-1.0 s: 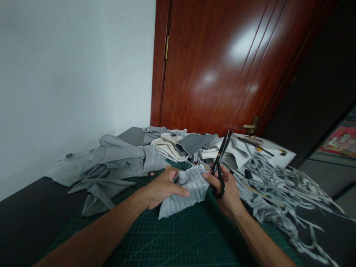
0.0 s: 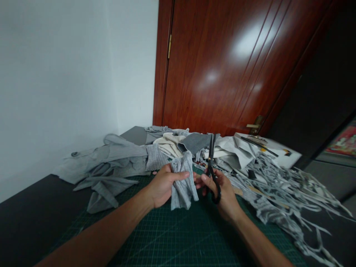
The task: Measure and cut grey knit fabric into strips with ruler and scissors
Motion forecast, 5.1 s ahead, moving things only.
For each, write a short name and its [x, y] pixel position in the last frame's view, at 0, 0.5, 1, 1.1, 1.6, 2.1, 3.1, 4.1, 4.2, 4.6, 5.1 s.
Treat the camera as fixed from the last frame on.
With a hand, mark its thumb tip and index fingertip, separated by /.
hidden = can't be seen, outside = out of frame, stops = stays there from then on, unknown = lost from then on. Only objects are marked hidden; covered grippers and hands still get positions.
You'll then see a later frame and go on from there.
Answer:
grey ribbed knit fabric piece: [183, 182] [183, 179] [181, 176] [180, 175] [159, 151] [151, 147] [153, 149] [154, 150] [154, 150] [155, 151] [154, 153]
black scissors: [211, 169] [205, 172] [207, 172] [205, 172] [190, 183] [180, 196] stops
left hand: [194, 175]/[194, 174] [195, 174]/[192, 168] [190, 168]/[188, 164] [189, 167]/[187, 162] [168, 143]/[166, 142] [154, 137]/[150, 137] [158, 140]/[153, 139] [160, 142]/[157, 140] stops
right hand: [201, 175]/[204, 173] [193, 188]/[199, 177] [192, 188]/[201, 175] [190, 190]/[199, 177] [184, 197]/[184, 189] [176, 223]/[174, 201] [183, 215]/[176, 200] [178, 216]/[174, 201] stops

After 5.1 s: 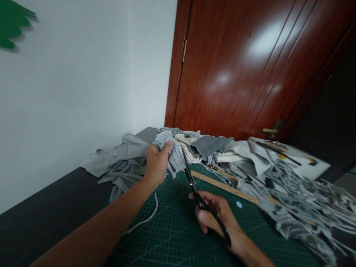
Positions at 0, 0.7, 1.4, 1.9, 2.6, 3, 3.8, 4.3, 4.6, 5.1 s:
grey ribbed knit fabric piece: [171, 153] [171, 152] [173, 156] [173, 158] [173, 158] [174, 160] [174, 161] [174, 160] [174, 161] [174, 163]
left hand: [175, 142]/[173, 141] [182, 148]/[176, 143] [188, 154]/[182, 145] [186, 155]/[180, 146] [185, 155]/[181, 146] [187, 159]/[183, 148] [186, 156]/[181, 146] [186, 154]/[182, 147] [186, 153]/[182, 147] [187, 157]/[184, 151]
right hand: [197, 214]/[189, 201] [193, 213]/[190, 203] [193, 212]/[192, 199] [192, 212]/[192, 199] [189, 217]/[192, 203] stops

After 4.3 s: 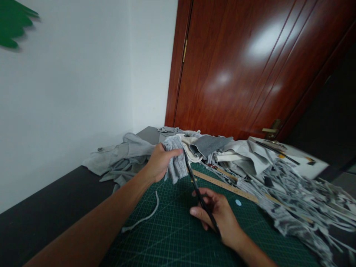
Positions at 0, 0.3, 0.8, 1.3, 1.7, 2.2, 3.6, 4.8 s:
grey ribbed knit fabric piece: [175, 159] [175, 160] [175, 162] [176, 161] [176, 162] [177, 162] [180, 164] [184, 186]
black scissors: [198, 192] [198, 192] [198, 192] [198, 192] [198, 191] [198, 191] [199, 191] [215, 178]
left hand: [186, 152]/[183, 146] [186, 151]/[182, 146] [188, 155]/[184, 150] [187, 153]/[183, 150] [188, 156]/[186, 152] [188, 154]/[186, 152] [189, 153]/[187, 155] [201, 185]/[198, 177]
right hand: [187, 213]/[193, 200] [188, 213]/[192, 199] [188, 215]/[192, 198] [187, 211]/[192, 199] [188, 212]/[193, 197] [187, 211]/[192, 197] [186, 209]/[193, 197] [205, 186]/[207, 181]

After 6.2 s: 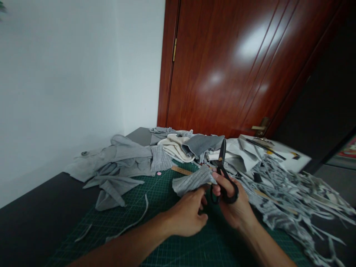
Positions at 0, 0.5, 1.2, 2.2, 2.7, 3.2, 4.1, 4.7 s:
grey ribbed knit fabric piece: [193, 182] [186, 172] [189, 177] [158, 148] [162, 150] stops
black scissors: [221, 172] [218, 175] [214, 174] [185, 193] [188, 190] stops
left hand: [207, 220]/[212, 202] [202, 180]/[202, 171] [203, 178]/[201, 171] [171, 147]/[161, 134] [179, 153]/[171, 143] [183, 156]/[176, 145] [182, 155]/[175, 145] [181, 155]/[174, 148]
right hand: [212, 172]/[213, 173] [209, 174]/[212, 176] [204, 178]/[210, 182] [177, 210]/[180, 202] [179, 209]/[183, 198] [181, 209]/[187, 197] [183, 205]/[187, 199] [180, 207]/[186, 200]

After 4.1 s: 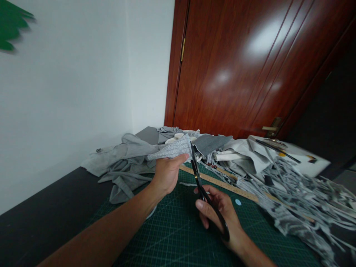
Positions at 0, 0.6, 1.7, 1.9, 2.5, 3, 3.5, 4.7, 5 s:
left hand: [191, 153]/[185, 143] [191, 153]/[184, 146] [192, 155]/[187, 145] [193, 156]/[189, 150] [186, 150]/[179, 142] [189, 155]/[182, 147] [191, 159]/[182, 158] [190, 157]/[184, 147] [190, 158]/[184, 148]
right hand: [193, 202]/[195, 197] [190, 204]/[195, 198] [189, 207]/[195, 197] stops

